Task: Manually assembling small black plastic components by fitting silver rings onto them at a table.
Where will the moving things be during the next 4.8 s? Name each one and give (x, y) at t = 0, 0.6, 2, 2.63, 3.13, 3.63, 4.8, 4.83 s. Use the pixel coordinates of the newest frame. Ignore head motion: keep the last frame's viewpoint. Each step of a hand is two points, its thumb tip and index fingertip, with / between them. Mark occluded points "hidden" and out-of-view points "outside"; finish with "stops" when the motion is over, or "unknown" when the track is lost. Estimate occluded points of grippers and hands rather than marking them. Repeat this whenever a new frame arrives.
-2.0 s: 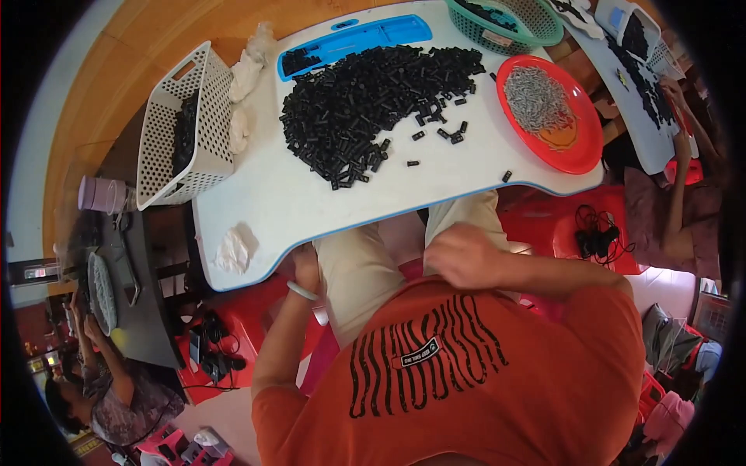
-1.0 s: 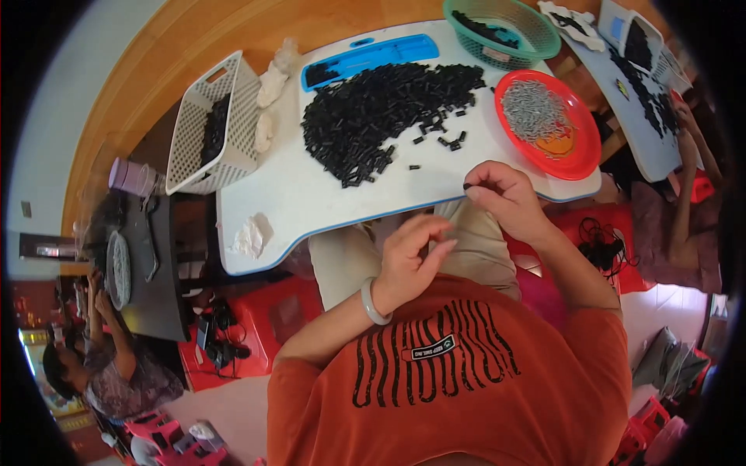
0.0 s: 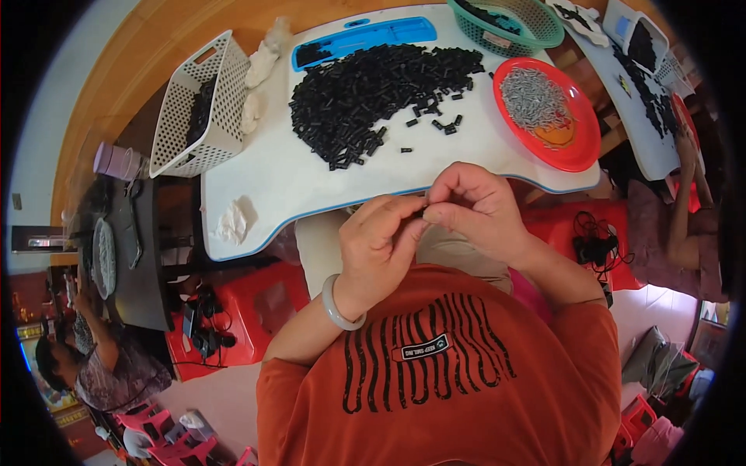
small black plastic component: (423, 210) (414, 211) (446, 206) (422, 211) (405, 214) stops
small black plastic component: hidden hidden hidden hidden hidden (460, 126) (441, 122) (439, 126)
left hand: (420, 225)/(422, 208) (421, 221)/(410, 210) (446, 223)/(445, 199) (439, 235)/(431, 218) (418, 225)/(403, 211) stops
right hand: (430, 215)/(434, 202) (559, 137)/(562, 127) (466, 199)/(460, 187) (438, 231)/(417, 216) (481, 112)/(474, 105) (463, 130)/(458, 123) (445, 128)/(444, 120) (442, 132)/(440, 122)

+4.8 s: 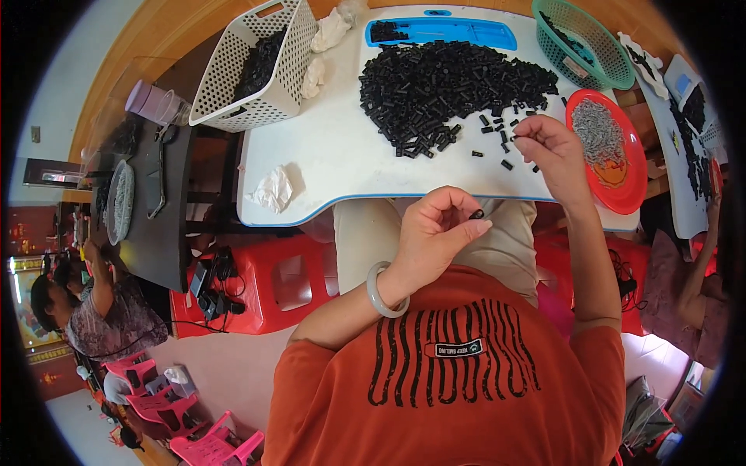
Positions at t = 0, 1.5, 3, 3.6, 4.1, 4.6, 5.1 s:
small black plastic component: (477, 214) (473, 242) hidden (454, 203) (420, 173) hidden hidden
small black plastic component: (514, 139) (486, 236) hidden (463, 200) (426, 167) hidden hidden
small black plastic component: hidden hidden hidden hidden hidden (531, 135) (527, 176)
left hand: (483, 228)/(475, 213) (480, 260)/(470, 244) (480, 246)/(474, 231) (463, 216)/(451, 202) (428, 179)/(415, 170) (272, 83)/(251, 71) (524, 191)/(525, 161)
right hand: (516, 145)/(516, 135) (498, 242)/(488, 231) (471, 231)/(474, 243) (559, 141)/(555, 124) (546, 143)/(547, 140) (533, 148)/(526, 137) (531, 189)/(538, 172)

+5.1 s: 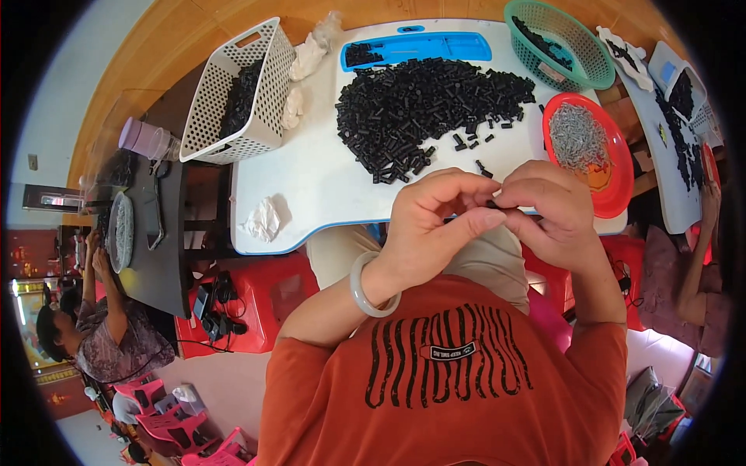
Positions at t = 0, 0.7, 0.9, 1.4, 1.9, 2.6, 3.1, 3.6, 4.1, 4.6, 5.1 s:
small black plastic component: (492, 204) (454, 218) (442, 213) (436, 217) (443, 226) (445, 234) (455, 250) (470, 284) (466, 280) (462, 276) (456, 270)
small black plastic component: (539, 205) (539, 205) (530, 191) (495, 179) stops
left hand: (489, 219)/(490, 189) (443, 219)/(457, 214) (432, 212)/(447, 205) (425, 214)/(445, 212) (431, 219)/(447, 223) (434, 229)/(448, 229) (446, 245)/(452, 245) (467, 284)/(476, 282) (467, 312)/(477, 312) (456, 319)/(466, 314) (453, 288)/(456, 265)
right hand: (498, 215)/(502, 200) (551, 212)/(557, 204) (532, 200)/(536, 191) (501, 146)/(498, 135) (508, 155)/(507, 148) (578, 177)/(580, 172) (580, 178)/(582, 176) (574, 180)/(573, 176) (577, 180)/(579, 180) (581, 169)/(575, 163) (495, 261)/(492, 246)

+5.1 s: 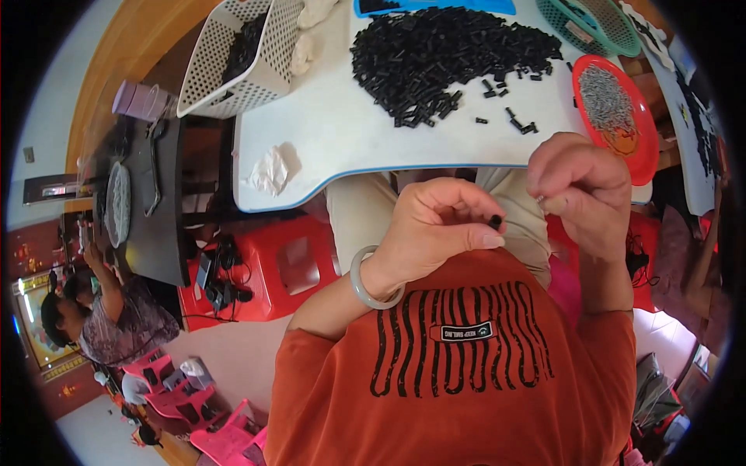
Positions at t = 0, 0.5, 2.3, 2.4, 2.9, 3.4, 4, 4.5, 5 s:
small black plastic component: (495, 221) (495, 240) (474, 188) (474, 188) (473, 190) (476, 203) (483, 215) (475, 213) (487, 223)
small black plastic component: hidden hidden (501, 86) (502, 86) (512, 121) (509, 177) (489, 201) stops
small silver ring: (541, 200) (503, 239) hidden hidden hidden hidden hidden hidden hidden
left hand: (491, 242)/(495, 216) (488, 262)/(495, 234) (477, 204)/(476, 187) (476, 204)/(475, 187) (472, 206)/(474, 186) (474, 224)/(480, 202) (476, 236)/(481, 209) (473, 229)/(477, 211) (482, 242)/(486, 214)
right hand: (548, 207)/(544, 190) (518, 261)/(510, 233) (512, 98)/(512, 94) (513, 99)/(511, 93) (520, 123)/(505, 109) (529, 184)/(502, 158) (501, 209)/(486, 184) (488, 213)/(483, 198) (498, 211)/(492, 192)

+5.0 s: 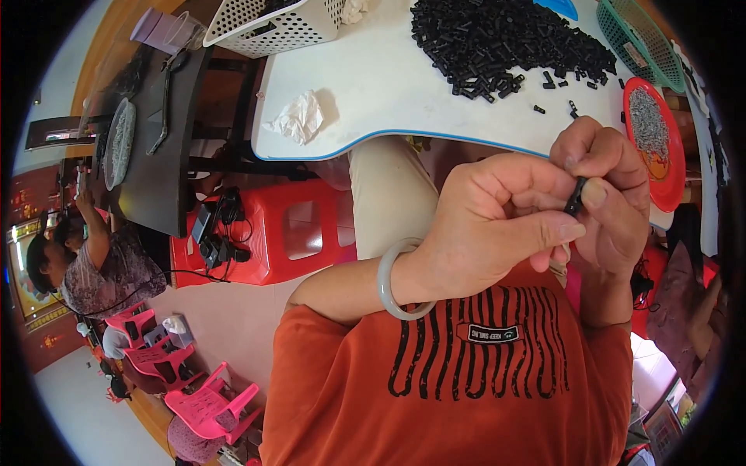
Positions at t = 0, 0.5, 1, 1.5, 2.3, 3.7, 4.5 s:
small black plastic component: (574, 206) (563, 204) (564, 190) (553, 195) (514, 130) hidden hidden
small black plastic component: (580, 188) (576, 194) (574, 178) (551, 156) (521, 130) hidden hidden
left hand: (564, 225)/(571, 197) (562, 223)/(561, 209) (559, 216)/(561, 188) (554, 214)/(557, 191) (517, 150)/(515, 129) (480, 135)/(483, 129) (502, 137)/(504, 129)
right hand: (587, 196)/(585, 175) (578, 208)/(584, 190) (633, 168)/(584, 153) (561, 190)/(545, 213) (574, 149)/(563, 155) (557, 84)/(559, 80) (551, 83)/(553, 82)

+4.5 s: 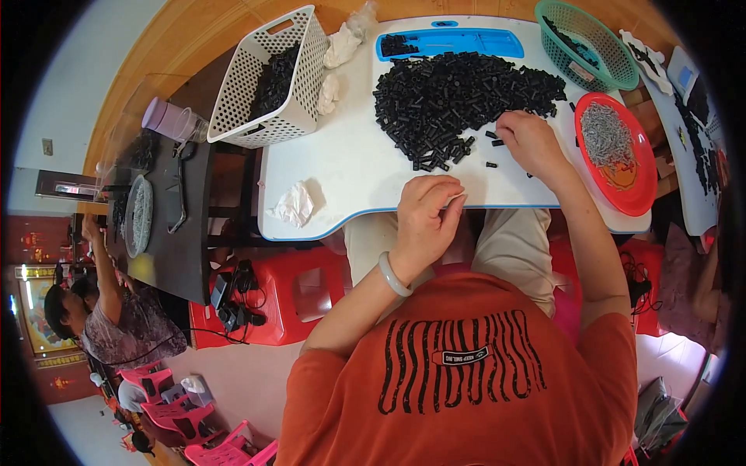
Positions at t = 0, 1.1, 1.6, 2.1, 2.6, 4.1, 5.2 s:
small black plastic component: hidden hidden (503, 131) (502, 163) (496, 224) (478, 226) (492, 232)
left hand: (457, 200)/(457, 194) (484, 179)/(484, 167) (498, 182)/(504, 160) (495, 186)/(498, 167) (492, 235)/(501, 213) (482, 235)/(488, 221) (495, 241)/(502, 226)
right hand: (502, 133)/(503, 131) (494, 137)/(496, 133) (507, 138)/(508, 135) (504, 170)/(497, 174) (545, 147)/(548, 150) (624, 174)/(623, 162) (633, 166)/(633, 157)

